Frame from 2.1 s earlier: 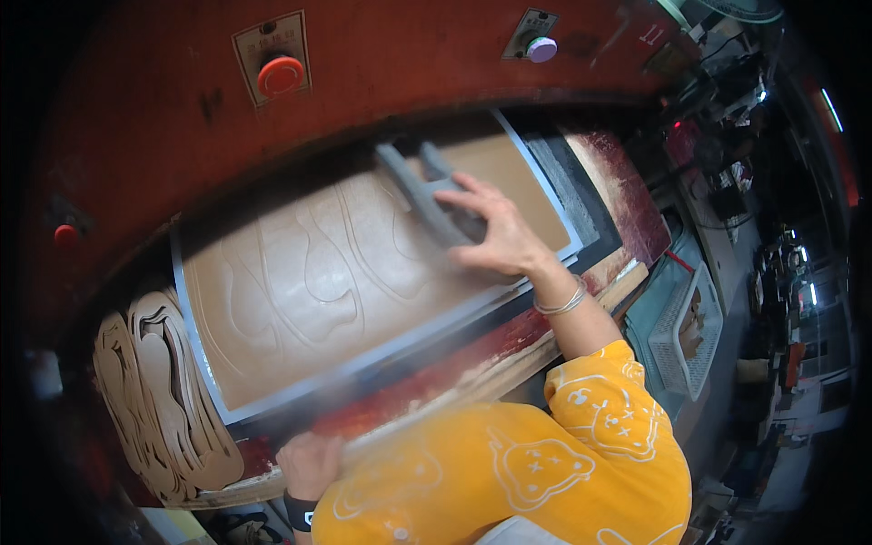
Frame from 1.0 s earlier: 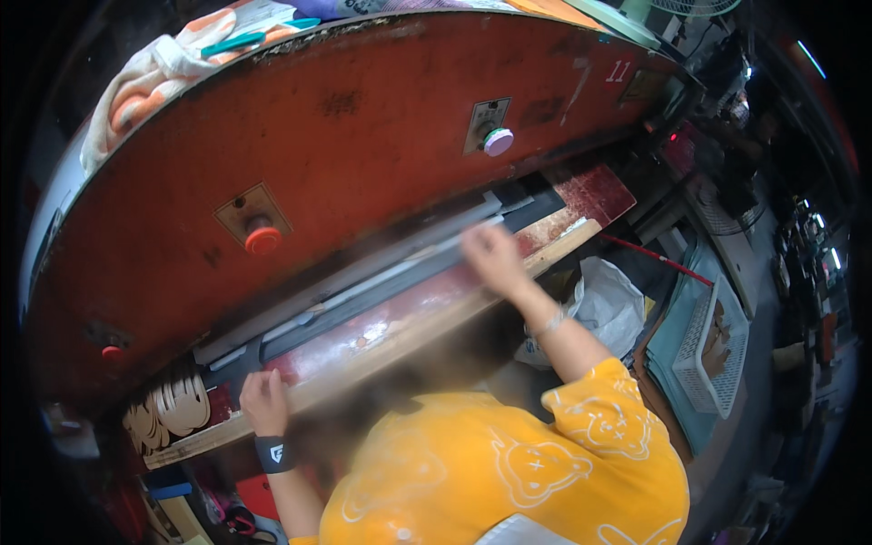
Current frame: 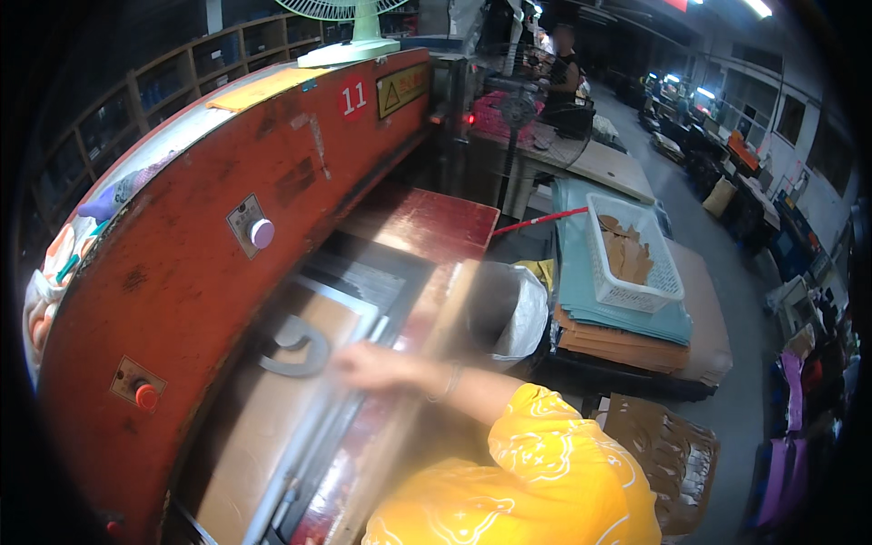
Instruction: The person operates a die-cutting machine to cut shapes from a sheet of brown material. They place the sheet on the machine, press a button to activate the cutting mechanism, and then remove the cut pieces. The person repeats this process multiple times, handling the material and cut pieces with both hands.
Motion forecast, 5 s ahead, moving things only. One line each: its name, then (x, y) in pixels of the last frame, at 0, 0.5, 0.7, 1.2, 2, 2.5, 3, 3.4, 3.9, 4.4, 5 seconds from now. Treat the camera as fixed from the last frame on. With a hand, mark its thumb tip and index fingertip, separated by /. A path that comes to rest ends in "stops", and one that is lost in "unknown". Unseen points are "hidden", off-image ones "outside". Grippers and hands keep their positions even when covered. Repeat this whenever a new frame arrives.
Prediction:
grey sole-shaped cutting die: (292, 346) (318, 365) (302, 364) (297, 373) (398, 281) (410, 279) stops
large brown sheet: (272, 422) (272, 422) (272, 422) (272, 422) (303, 450) (281, 428) (330, 417) (315, 395) (325, 393) (333, 437) (323, 430)
red sliding press table with wooden edge: (375, 416) (491, 371) stops
bunch of brown cut soles: hidden hidden hidden hidden hidden hidden hidden hidden hidden (305, 359) (331, 450)
left hand: (311, 540)/outside outside outside outside outside outside outside (428, 429)/(407, 381) (439, 426)/(424, 377) (265, 356)/(281, 341) (432, 464)/(415, 430)
right hand: (339, 387)/(335, 370) (335, 413)/(313, 364) (335, 415)/(312, 364) (329, 417)/(303, 363) (407, 313)/(394, 291) (379, 334)/(381, 316) (454, 378)/(436, 365) (441, 389)/(428, 383) (445, 388)/(428, 382) (442, 384)/(426, 380) (448, 434)/(426, 434)

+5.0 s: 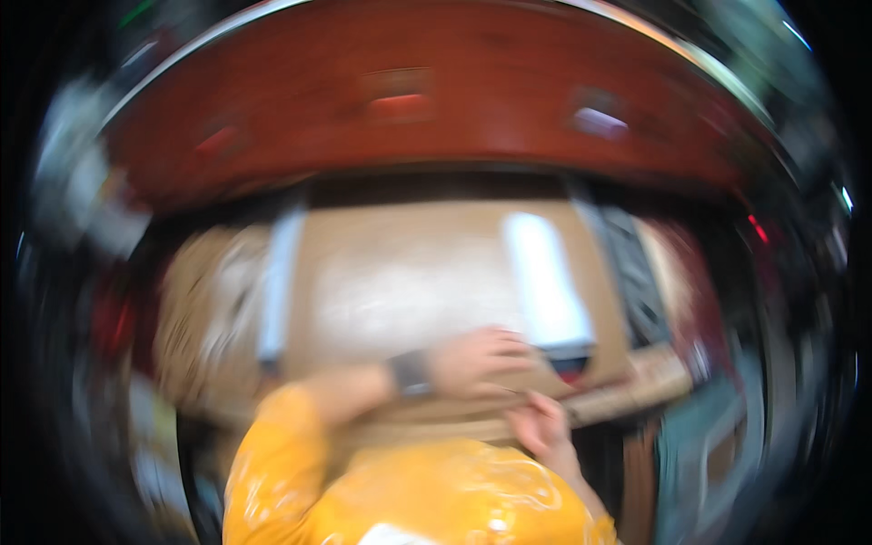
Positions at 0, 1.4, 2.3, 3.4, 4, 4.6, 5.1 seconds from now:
large brown sheet: (443, 286) hidden hidden hidden (406, 244) (451, 258) (454, 258)
bunch of brown cut soles: (470, 307) (481, 257) stops
clipboard with white papers: hidden (133, 478) (150, 471) (143, 479) (146, 478) (139, 469) hidden
left hand: (498, 397)/(524, 365) (319, 409)/(304, 387) (145, 470)/(150, 477) (193, 490)/(184, 484) (201, 490)/(183, 478) (191, 480)/(173, 475) (389, 333)/(400, 301)

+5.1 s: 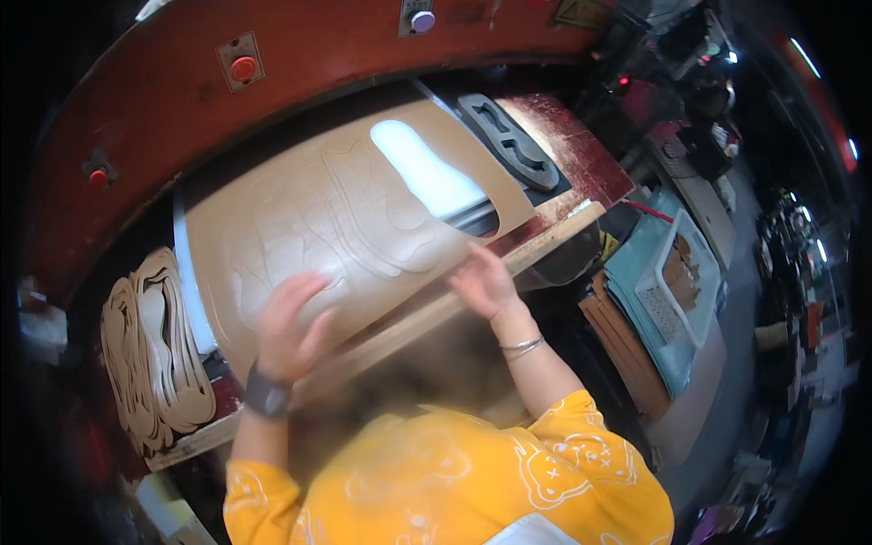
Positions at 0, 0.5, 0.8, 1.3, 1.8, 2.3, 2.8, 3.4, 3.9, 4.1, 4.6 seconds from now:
large brown sheet: (347, 225) (336, 235) (348, 231) (342, 256) (351, 253) (363, 246) (357, 237) (359, 229) (341, 234) stops
bunch of brown cut soles: (371, 211) (373, 215) (368, 208) (175, 108) (295, 243) (203, 195) (254, 294) (161, 215) (176, 132) (285, 126) (307, 109)
left hand: (321, 323)/(315, 287) (424, 288)/(425, 210) (404, 239)/(417, 222) (161, 89)/(170, 54) (307, 270)/(319, 247) (144, 278)/(148, 237) (272, 357)/(271, 321) (104, 207)/(108, 201) (146, 41)/(162, 30) (228, 45)/(242, 28) (240, 69)/(249, 40)
right hand: (469, 242)/(449, 235) (455, 233)/(425, 226) (450, 235)/(430, 234) (424, 280)/(397, 286) (380, 289)/(366, 299) (322, 370)/(316, 378) (304, 356)/(294, 366) (329, 349)/(323, 351) (374, 240)/(362, 180) (374, 225)/(357, 153) (384, 175)/(360, 134)

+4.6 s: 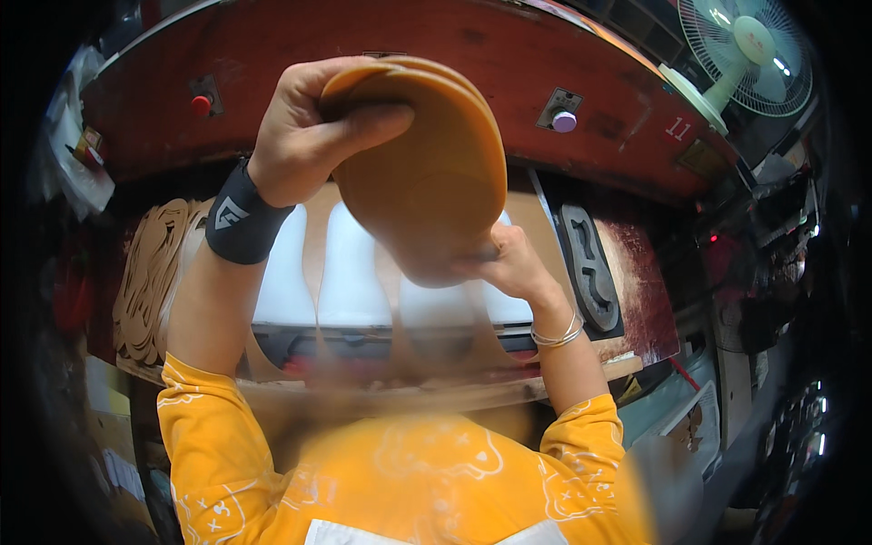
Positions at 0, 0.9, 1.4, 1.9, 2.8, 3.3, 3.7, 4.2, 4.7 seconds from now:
large brown sheet: (388, 279) (388, 279) (388, 279) (388, 279) (388, 279) (388, 279) (388, 279) (388, 279) (424, 233)
bunch of brown cut soles: (420, 163) (426, 261) (483, 248) (459, 283) (558, 275) (522, 250) (537, 261) (165, 136) (218, 200)
brown inner offcuts: hidden hidden hidden hidden (573, 430) (704, 474) hidden hidden hidden
left hand: (369, 128)/(391, 95) (361, 250)/(376, 232) (446, 202)/(485, 115) (423, 199)/(436, 203) (536, 256)/(565, 266) (488, 266)/(513, 228) (490, 287)/(504, 262) (120, 145)/(141, 143) (220, 198)/(211, 161)
right hand: (462, 270)/(458, 221) (487, 291)/(483, 271) (519, 278)/(487, 245) (538, 361)/(510, 322) (618, 429)/(618, 421) (712, 463)/(695, 470) (582, 279)/(561, 237) (398, 198)/(390, 175) (564, 250)/(577, 230)

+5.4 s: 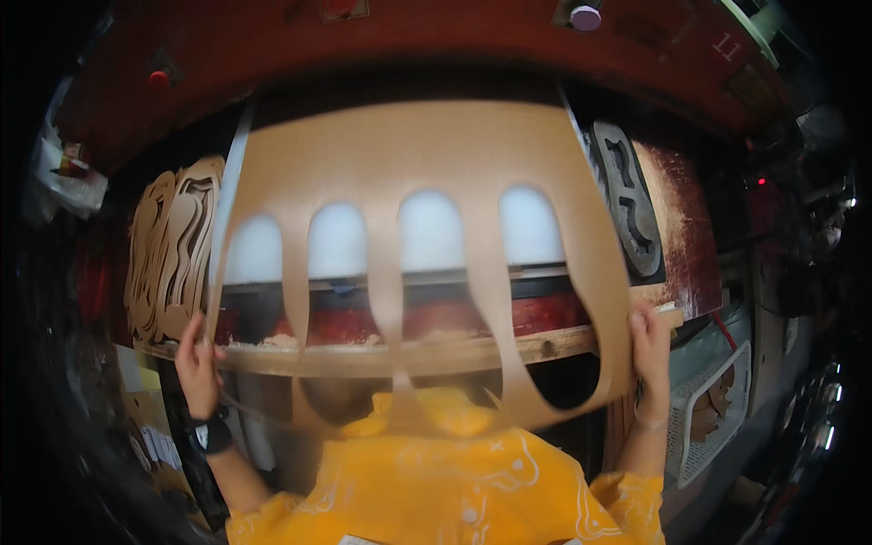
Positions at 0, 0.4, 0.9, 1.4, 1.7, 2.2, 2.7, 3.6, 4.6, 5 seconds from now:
grey sole-shaped cutting die: (627, 198) (627, 198) (620, 188) (552, 177) (294, 189) (270, 170) (278, 199) hidden (276, 192) (327, 154)
large brown sheet: (409, 238) (420, 230) (425, 224) (391, 228) (425, 200) (434, 209) (410, 233) stops
red sliding press table with wooden edge: (429, 341) (429, 341) (429, 341) (429, 341) (429, 341) (429, 341) (416, 347) (413, 262) (430, 341) (436, 366)
left hand: (208, 325)/(199, 299) (222, 300)/(220, 284) (420, 412)/(429, 394) (250, 293)/(253, 277) (265, 259)/(265, 245) (266, 256)/(262, 244) (271, 316)/(268, 299) (289, 310)/(285, 309) (297, 339)/(289, 344) (298, 347)/(291, 348)
right hand: (633, 304)/(631, 292) (608, 301)/(612, 278) (615, 235)/(631, 189) (576, 221)/(577, 164) (317, 234)/(323, 174) (277, 210)/(279, 166) (419, 152)/(444, 110) (427, 328)/(430, 308) (271, 236)/(272, 171) (338, 209)/(333, 149)

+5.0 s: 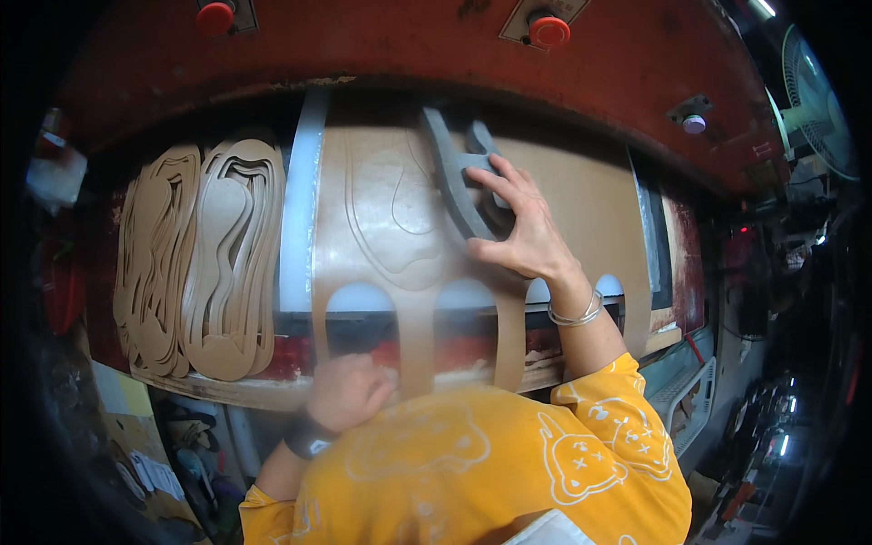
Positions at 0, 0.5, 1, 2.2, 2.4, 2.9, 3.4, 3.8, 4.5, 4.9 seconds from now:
grey sole-shaped cutting die: (470, 180) (482, 218) hidden (457, 201) (496, 181) (546, 190) (561, 256) (561, 256) (561, 256) (536, 181)
red sliding press table with wooden edge: (443, 371) (440, 351) (424, 316) (423, 356) (423, 358) (416, 363) (434, 327) (455, 318) (446, 330) (435, 343)
left hand: (392, 383)/(380, 384) (385, 374)/(386, 360) (370, 353)/(365, 342) (383, 361)/(368, 370) (388, 369)/(372, 375) (389, 369)/(377, 374) (368, 355)/(358, 364) (364, 350)/(353, 359) (368, 343)/(357, 352) (371, 356)/(359, 364)
right hand: (477, 246)/(473, 174) (630, 179)/(671, 164) (700, 266)/(704, 250) (439, 234)/(457, 162) (491, 237)/(496, 166) (537, 232)/(547, 183) (723, 208)/(746, 215) (551, 344)/(558, 336) (570, 330)/(578, 321) (516, 224)/(533, 165)

